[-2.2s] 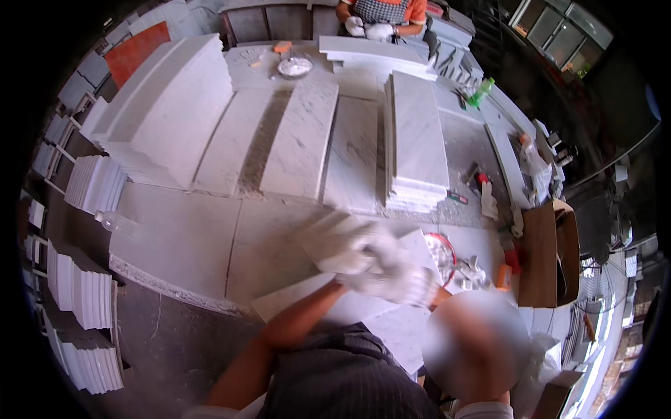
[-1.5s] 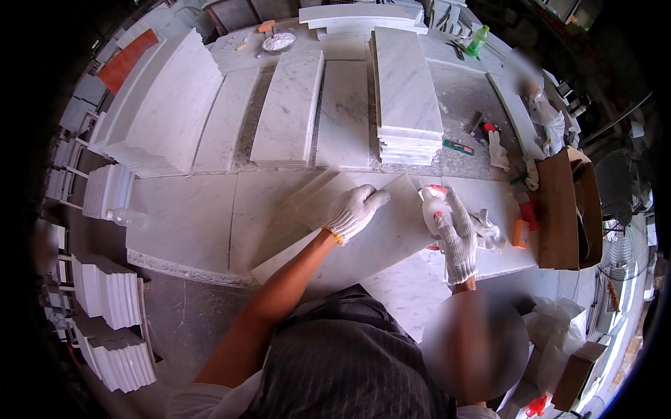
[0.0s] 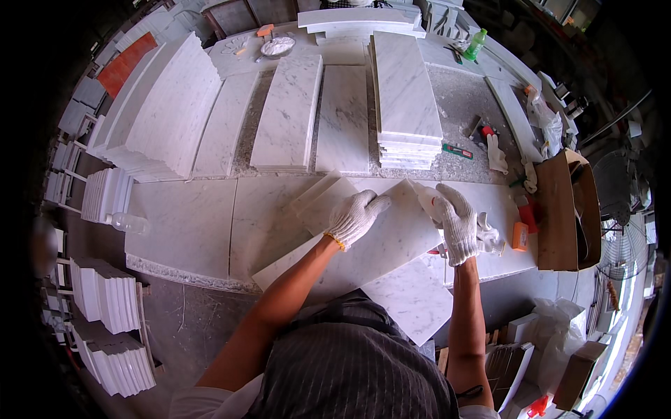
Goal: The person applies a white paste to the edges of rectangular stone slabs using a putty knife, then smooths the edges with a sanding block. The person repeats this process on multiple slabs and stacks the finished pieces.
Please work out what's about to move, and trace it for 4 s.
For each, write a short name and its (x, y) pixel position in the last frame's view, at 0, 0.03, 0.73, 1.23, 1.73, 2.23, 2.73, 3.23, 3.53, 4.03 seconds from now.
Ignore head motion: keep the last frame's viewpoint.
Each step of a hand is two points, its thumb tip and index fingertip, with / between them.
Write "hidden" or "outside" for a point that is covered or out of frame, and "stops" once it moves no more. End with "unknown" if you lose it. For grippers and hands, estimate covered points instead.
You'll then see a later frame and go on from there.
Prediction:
small white glue bottle: (432, 202) (432, 202) (432, 202) (433, 205) (485, 258) (481, 238) (477, 229) stops
left hand: (388, 200)/(372, 209) (388, 200)/(372, 209) (389, 200)/(372, 209) (388, 199)/(372, 209) (370, 216)/(357, 218) (351, 220)/(343, 225) (351, 221)/(336, 229) (351, 220)/(336, 227) (350, 219)/(342, 226) (352, 213)/(344, 219)
right hand: (438, 200)/(437, 189) (438, 200)/(437, 189) (437, 198)/(437, 186) (441, 201)/(442, 189) (485, 262)/(481, 250) (477, 238)/(478, 232) (470, 231)/(482, 227) (471, 237)/(486, 232) (461, 251)/(478, 246) (447, 249)/(449, 242)

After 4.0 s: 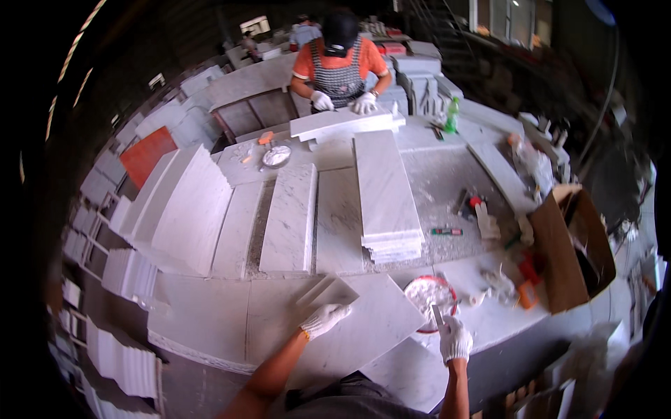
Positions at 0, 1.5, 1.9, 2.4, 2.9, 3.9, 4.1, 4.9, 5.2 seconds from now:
white marble slab: (354, 327) (330, 327) (331, 321) (345, 319) (350, 332) (356, 353) (368, 363) (400, 364) (404, 367)
flat metal putty blade: (437, 315) (436, 320) (443, 312) (453, 329) (444, 323) (482, 349) (480, 375) (451, 406) (474, 403)
left hand: (349, 307)/(345, 313) (372, 304)/(353, 309) (377, 301)/(355, 303) (369, 316)/(357, 327) (390, 328)/(377, 342) (391, 325)/(386, 331) (407, 339)/(399, 338) (440, 365)/(425, 356) (440, 370)/(438, 363)
right hand: (444, 326)/(446, 319) (442, 325)/(439, 322) (448, 320)/(448, 316) (446, 345)/(443, 342) (445, 333)/(446, 327) (474, 361)/(470, 360) (474, 384)/(469, 382) (449, 416)/(450, 412) (468, 414)/(471, 410)

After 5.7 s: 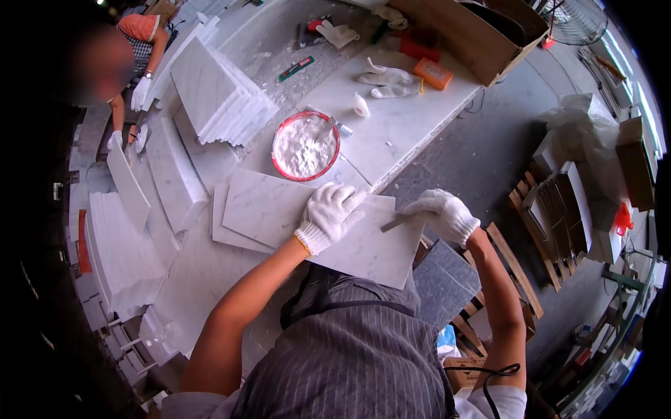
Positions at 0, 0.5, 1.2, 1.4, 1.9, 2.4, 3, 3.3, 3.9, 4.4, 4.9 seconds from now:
white marble slab: (322, 227) (320, 225) (321, 225) (321, 225) (323, 225) (323, 228) (323, 223) (320, 225) (309, 221) (303, 222) (308, 218)
flat metal putty blade: (395, 223) (402, 228) (408, 225) (403, 221) (406, 223) (406, 255) (453, 268) (442, 247) (403, 193) (321, 151) (319, 157)
left hand: (361, 216)/(363, 192) (359, 214)/(366, 193) (361, 213)/(365, 196) (361, 213)/(364, 195) (361, 212)/(363, 195) (359, 211)/(364, 194) (395, 301)/(409, 290) (377, 230)/(384, 208) (374, 237)/(382, 217) (313, 214)/(312, 196) (313, 216)/(312, 200)
right hand: (423, 214)/(412, 210) (425, 220)/(414, 218) (433, 219)/(422, 215) (433, 219)/(422, 214) (437, 224)/(425, 216) (438, 260)/(426, 253) (446, 284)/(440, 281) (438, 262)/(438, 258) (406, 217)/(404, 209) (343, 155)/(340, 149) (374, 128)/(376, 111)

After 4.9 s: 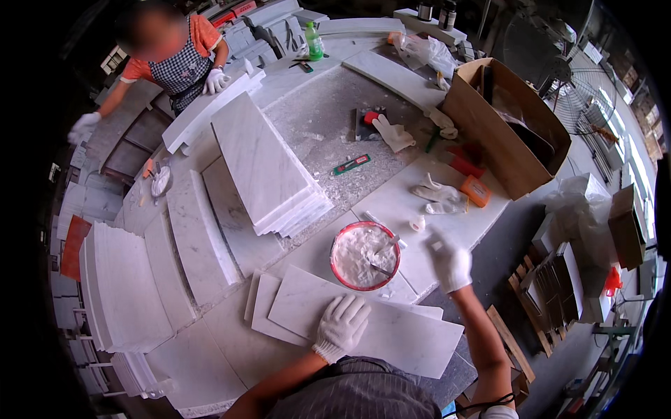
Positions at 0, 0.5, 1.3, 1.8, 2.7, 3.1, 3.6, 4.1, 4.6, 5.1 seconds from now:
white marble slab: (362, 322) (325, 313) (298, 297) (356, 316) (375, 329) stops
orange sanding block: (476, 191) hidden hidden (524, 277) (456, 345) (456, 344) (461, 333) (460, 333) (455, 343) (460, 330)
left hand: (367, 321)/(368, 307) (366, 317)/(368, 302) (340, 303)/(339, 289) (367, 311)/(368, 298) (438, 332)/(448, 318) stops
right hand: (428, 245)/(432, 229) (472, 198)/(484, 179) (343, 201)/(352, 167) (523, 289)/(517, 275) (460, 350)/(465, 333) (461, 347)/(467, 331) (460, 344)/(467, 328) (459, 341)/(469, 325) (454, 348)/(466, 333) (457, 342)/(469, 326)

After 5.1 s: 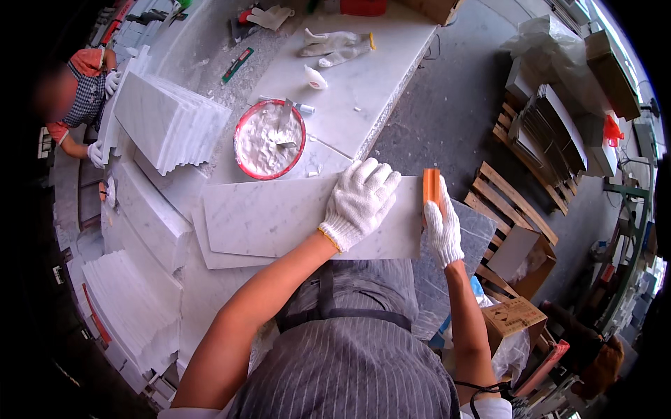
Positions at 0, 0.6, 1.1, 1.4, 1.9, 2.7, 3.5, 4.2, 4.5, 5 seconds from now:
white marble slab: (312, 218) (312, 218) (312, 218) (313, 218) (312, 217) (313, 218) (315, 219) (314, 219) (311, 221) (296, 217)
orange sanding block: (431, 190) (431, 189) (431, 206) (431, 206) (431, 190) (430, 212) (431, 206) (418, 168) (420, 168) (363, 65)
right hand: (427, 204)/(441, 182) (423, 206)/(443, 181) (427, 212)/(439, 191) (427, 213)/(439, 190) (422, 208)/(443, 181) (421, 226)/(443, 195) (424, 216)/(440, 189) (429, 166)/(418, 157) (434, 170)/(422, 158) (373, 82)/(377, 52)

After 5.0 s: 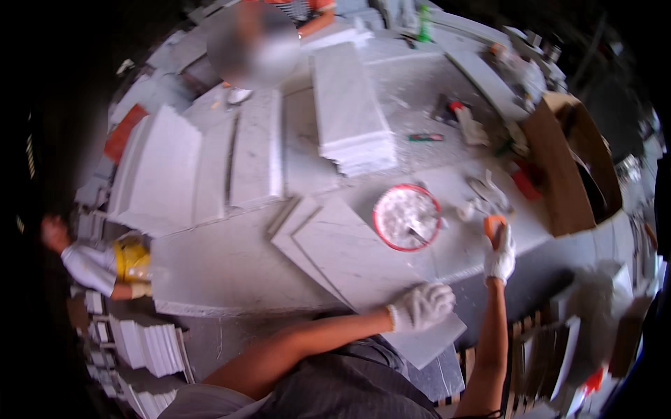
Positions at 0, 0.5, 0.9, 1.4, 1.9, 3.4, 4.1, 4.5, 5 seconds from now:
white marble slab: (372, 278) (367, 272) (375, 277) (381, 285) (379, 278) (378, 263) (377, 256) (365, 261) (367, 273)
left hand: (441, 314)/(450, 303) (393, 280)/(392, 263) (393, 282)/(395, 264) (392, 283)/(396, 267) (394, 287)/(399, 272) (362, 206)/(354, 186) (358, 196)/(355, 185) (342, 198)/(339, 189) (298, 189)/(304, 183)
right hand: (489, 242)/(509, 227) (436, 300)/(450, 273) (493, 340)/(501, 333) (465, 338)/(465, 326) (450, 355)/(447, 348) (442, 299)/(445, 295) (449, 310)/(453, 309) (458, 320)/(463, 317) (452, 329)/(464, 321)

